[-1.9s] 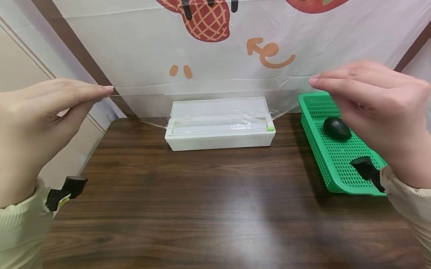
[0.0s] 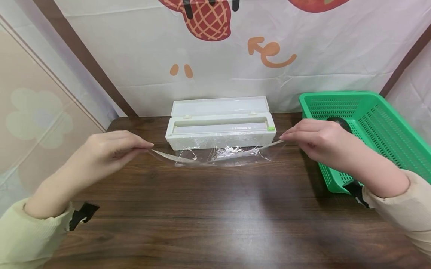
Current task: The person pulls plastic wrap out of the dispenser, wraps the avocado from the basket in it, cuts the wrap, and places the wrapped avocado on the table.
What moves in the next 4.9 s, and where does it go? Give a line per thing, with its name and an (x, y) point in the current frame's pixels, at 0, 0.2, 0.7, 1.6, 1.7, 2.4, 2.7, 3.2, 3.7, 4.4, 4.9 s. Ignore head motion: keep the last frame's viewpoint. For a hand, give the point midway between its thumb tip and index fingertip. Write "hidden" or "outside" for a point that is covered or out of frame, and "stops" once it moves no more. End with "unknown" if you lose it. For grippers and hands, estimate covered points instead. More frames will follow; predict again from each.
clear plastic wrap sheet: (218, 153) (219, 160) (222, 172) (223, 181) (223, 182) (222, 186) (222, 188) stops
left hand: (139, 150) (144, 162) (159, 193) (164, 214) (163, 216) (161, 226) (158, 231) (158, 236) (166, 218) (174, 201) (174, 206)
right hand: (278, 140) (276, 151) (270, 181) (264, 206) (265, 209) (264, 224) (265, 229) (267, 241) (264, 230) (259, 206) (255, 189)

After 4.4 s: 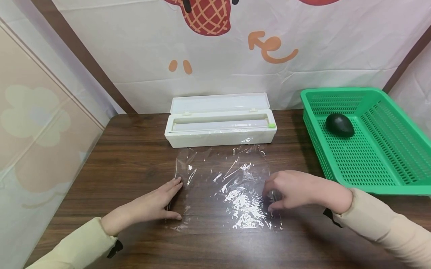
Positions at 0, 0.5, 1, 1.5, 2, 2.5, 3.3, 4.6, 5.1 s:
right hand: (259, 204) (255, 188) (260, 169) (266, 153) (276, 133) (289, 121) (305, 107) (323, 107) (325, 114)

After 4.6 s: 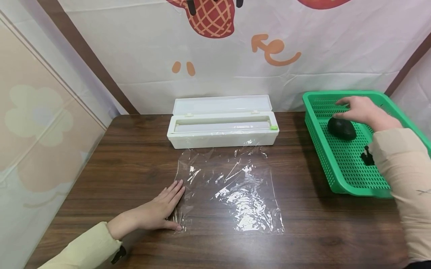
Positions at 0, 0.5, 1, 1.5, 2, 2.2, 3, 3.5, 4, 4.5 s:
dark green avocado: (341, 129) (341, 129) (340, 127) (338, 128) (339, 129) (340, 128) (348, 119) (350, 115) (349, 111) (349, 106)
right hand: (325, 109) (327, 116) (326, 121) (322, 126) (322, 127) (324, 126) (332, 118) (334, 115) (335, 112) (335, 107)

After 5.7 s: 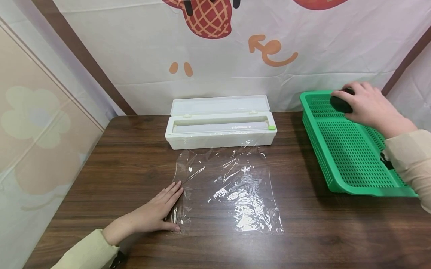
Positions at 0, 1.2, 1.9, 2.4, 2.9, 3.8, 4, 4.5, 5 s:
dark green avocado: (343, 101) (325, 102) (314, 104) (304, 107) (295, 111) (277, 121) (274, 122) (266, 127) (257, 133)
right hand: (329, 106) (313, 107) (301, 110) (291, 111) (284, 114) (265, 124) (263, 125) (255, 132) (247, 134)

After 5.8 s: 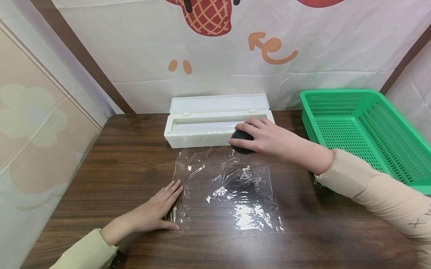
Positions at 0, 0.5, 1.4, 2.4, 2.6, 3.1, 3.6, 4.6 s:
dark green avocado: (244, 141) (236, 150) (227, 163) (220, 177) (219, 180) (218, 186) stops
right hand: (232, 142) (224, 153) (215, 169) (207, 182) (206, 186) (204, 190) (204, 189) (205, 186)

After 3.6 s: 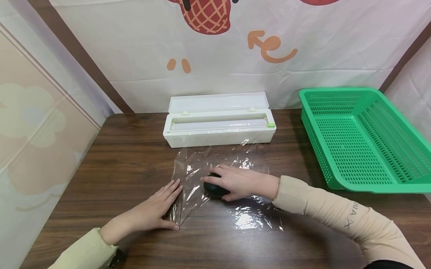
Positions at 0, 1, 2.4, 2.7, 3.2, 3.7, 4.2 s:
left hand: (173, 206) (170, 202) (173, 211) (171, 214) (167, 224) (163, 230) (162, 231)
right hand: (203, 188) (204, 186) (207, 183) (217, 186) (240, 201) (255, 214) (261, 227)

